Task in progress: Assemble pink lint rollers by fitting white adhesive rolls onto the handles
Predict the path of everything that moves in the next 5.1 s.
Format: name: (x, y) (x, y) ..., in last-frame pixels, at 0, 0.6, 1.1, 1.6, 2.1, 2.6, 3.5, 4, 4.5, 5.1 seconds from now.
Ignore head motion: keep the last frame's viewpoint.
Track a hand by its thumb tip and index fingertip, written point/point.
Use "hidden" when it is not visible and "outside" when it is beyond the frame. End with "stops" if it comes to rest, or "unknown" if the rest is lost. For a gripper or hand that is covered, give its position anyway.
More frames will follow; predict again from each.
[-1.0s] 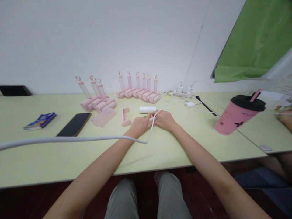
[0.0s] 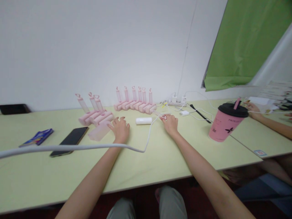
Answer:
pink roller frame: hidden (128, 125) (125, 120) (129, 131) (136, 128) (144, 125) (145, 126) (147, 126) (147, 129) (148, 131)
left hand: (127, 124)/(125, 119) (131, 123)/(125, 117) (126, 118)/(128, 116) (122, 123)/(124, 118) unknown
right hand: (162, 117)/(164, 117) (153, 128)/(150, 118) (150, 128)/(149, 120) (150, 130)/(146, 121) (147, 124)/(145, 118) (152, 119)/(150, 117) (154, 120)/(152, 117) (154, 119)/(152, 117) (152, 121)/(153, 115) (148, 122)/(144, 119)

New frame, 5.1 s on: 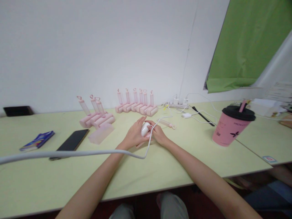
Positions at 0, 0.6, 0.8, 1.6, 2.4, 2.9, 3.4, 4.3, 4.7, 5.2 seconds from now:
white adhesive roll: (145, 129) (142, 128) (144, 128) (147, 129) (148, 129) (138, 128) (133, 126) (137, 130) stops
pink roller frame: (149, 134) (144, 135) (144, 140) (149, 142) (150, 140) (144, 129) (139, 128) (143, 132) stops
translucent pink roller handle: (166, 123) (166, 123) (166, 123) (166, 123) (166, 123) (162, 121) (149, 126) (151, 130) stops
left hand: (150, 137)/(146, 117) (148, 135)/(143, 122) (151, 136)/(146, 124) (155, 137)/(148, 126) (154, 135)/(145, 122) (144, 125)/(140, 122) (137, 122)/(135, 121) (142, 126)/(138, 124) (143, 127)/(139, 125) (143, 125)/(141, 124)
right hand: (149, 125)/(145, 121) (148, 127)/(146, 125) (150, 125)/(147, 125) (153, 125)/(150, 124) (153, 123)/(149, 124) (164, 126)/(165, 121) (151, 129)/(152, 126) (152, 132)/(153, 130) (151, 134)/(154, 132) (151, 136)/(152, 132)

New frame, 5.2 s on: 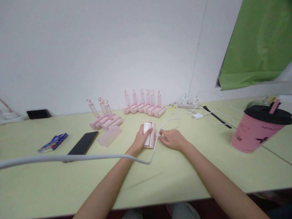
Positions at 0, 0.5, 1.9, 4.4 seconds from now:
translucent pink roller cover: (109, 136) (102, 140) (138, 133) hidden
left hand: (152, 128)/(149, 126) (120, 127)/(115, 121) (139, 123)/(139, 126) unknown

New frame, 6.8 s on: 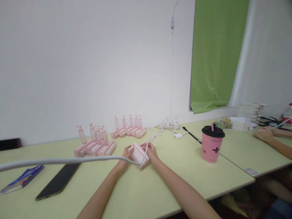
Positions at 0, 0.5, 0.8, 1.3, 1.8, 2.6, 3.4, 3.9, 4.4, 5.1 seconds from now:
translucent pink roller cover: (136, 155) (121, 150) (123, 148) (119, 152) (114, 157) stops
white adhesive roll: (138, 156) (148, 141) (148, 144) (145, 149) (130, 150) (133, 151) stops
pink roller frame: (143, 153) (153, 142) (153, 145) (150, 149) (136, 150) (138, 152) (134, 153) (125, 153) stops
translucent pink roller handle: (151, 140) (163, 141) (163, 144) (158, 143) (145, 146) (145, 155) (145, 148) (145, 153) (145, 159) (138, 154)
pink heart-shaped handle cap: (155, 135) (168, 140) (168, 143) (164, 141) (152, 144) hidden hidden hidden hidden (152, 147)
left hand: (135, 148)/(135, 146) (123, 145)/(116, 142) (124, 151)/(122, 141) (125, 151)/(122, 144) (138, 149)/(133, 148) (141, 152)/(137, 149) (135, 152)/(128, 145) (143, 158)/(141, 144) (144, 159)/(140, 161) (139, 155)/(135, 155)
right hand: (143, 147)/(144, 146) (155, 141)/(156, 141) (156, 143)/(157, 143) (153, 145)/(153, 145) (144, 147)/(145, 154) (142, 158)/(146, 155) (150, 153)/(148, 148) (143, 156)/(139, 155) (146, 159)/(150, 159) (151, 150)/(154, 146)

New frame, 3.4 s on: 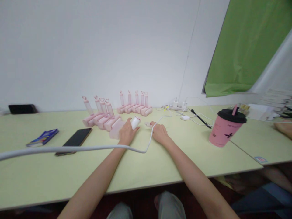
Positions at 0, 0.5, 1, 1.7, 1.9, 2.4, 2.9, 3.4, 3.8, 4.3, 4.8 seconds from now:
white adhesive roll: (135, 123) (136, 124) (136, 124) (136, 124) (136, 124) (136, 124) (140, 123) (138, 124) (142, 123) (143, 126) (144, 130)
pink roller frame: (137, 128) (129, 127) (129, 127) (129, 127) (129, 127) (129, 127) (134, 127) (140, 128) (144, 128) (148, 127) (149, 129)
translucent pink roller handle: (149, 125) (148, 130) (148, 135) (142, 130) (143, 128) (147, 129) (151, 124) (169, 122) (172, 123) stops
pink heart-shaped handle cap: hidden hidden hidden (157, 125) (170, 118) (178, 126) stops
left hand: (139, 127)/(132, 120) (146, 134)/(145, 121) (147, 135)/(143, 136) (142, 130)/(138, 130) (144, 131)/(141, 125) (142, 131)/(146, 125) (141, 129)/(141, 120) (135, 130)/(134, 121) (140, 128)/(140, 123) (147, 130)/(142, 119) (144, 134)/(147, 126)
right hand: (153, 129)/(152, 126) (146, 132)/(142, 131) (149, 135)/(152, 135) (155, 127)/(157, 124) (169, 123)/(169, 121) (159, 125)/(158, 122) (157, 125)/(155, 122) (171, 124)/(173, 122) (154, 125)/(154, 120) (147, 126)/(146, 120) (149, 131)/(146, 129)

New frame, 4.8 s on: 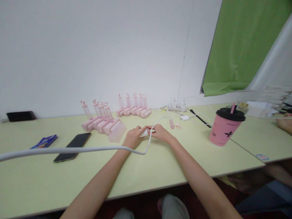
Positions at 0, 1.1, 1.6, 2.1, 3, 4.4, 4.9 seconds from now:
white adhesive roll: (144, 133) (143, 134) (142, 135) (142, 134) (144, 133) (133, 125) (137, 129)
pink roller frame: (149, 131) (146, 137) (147, 136) (147, 135) (149, 131) (163, 127) (161, 123)
left hand: (144, 136)/(147, 128) (142, 140)/(147, 135) (142, 140)/(146, 132) (143, 139)/(146, 130) (144, 137)/(146, 128) (136, 127)/(132, 120) (139, 132)/(136, 126)
right hand: (149, 133)/(146, 131) (149, 139)/(144, 134) (148, 138)/(144, 133) (149, 136)/(146, 132) (148, 134)/(148, 131) (168, 122)/(165, 122) (171, 123)/(169, 123)

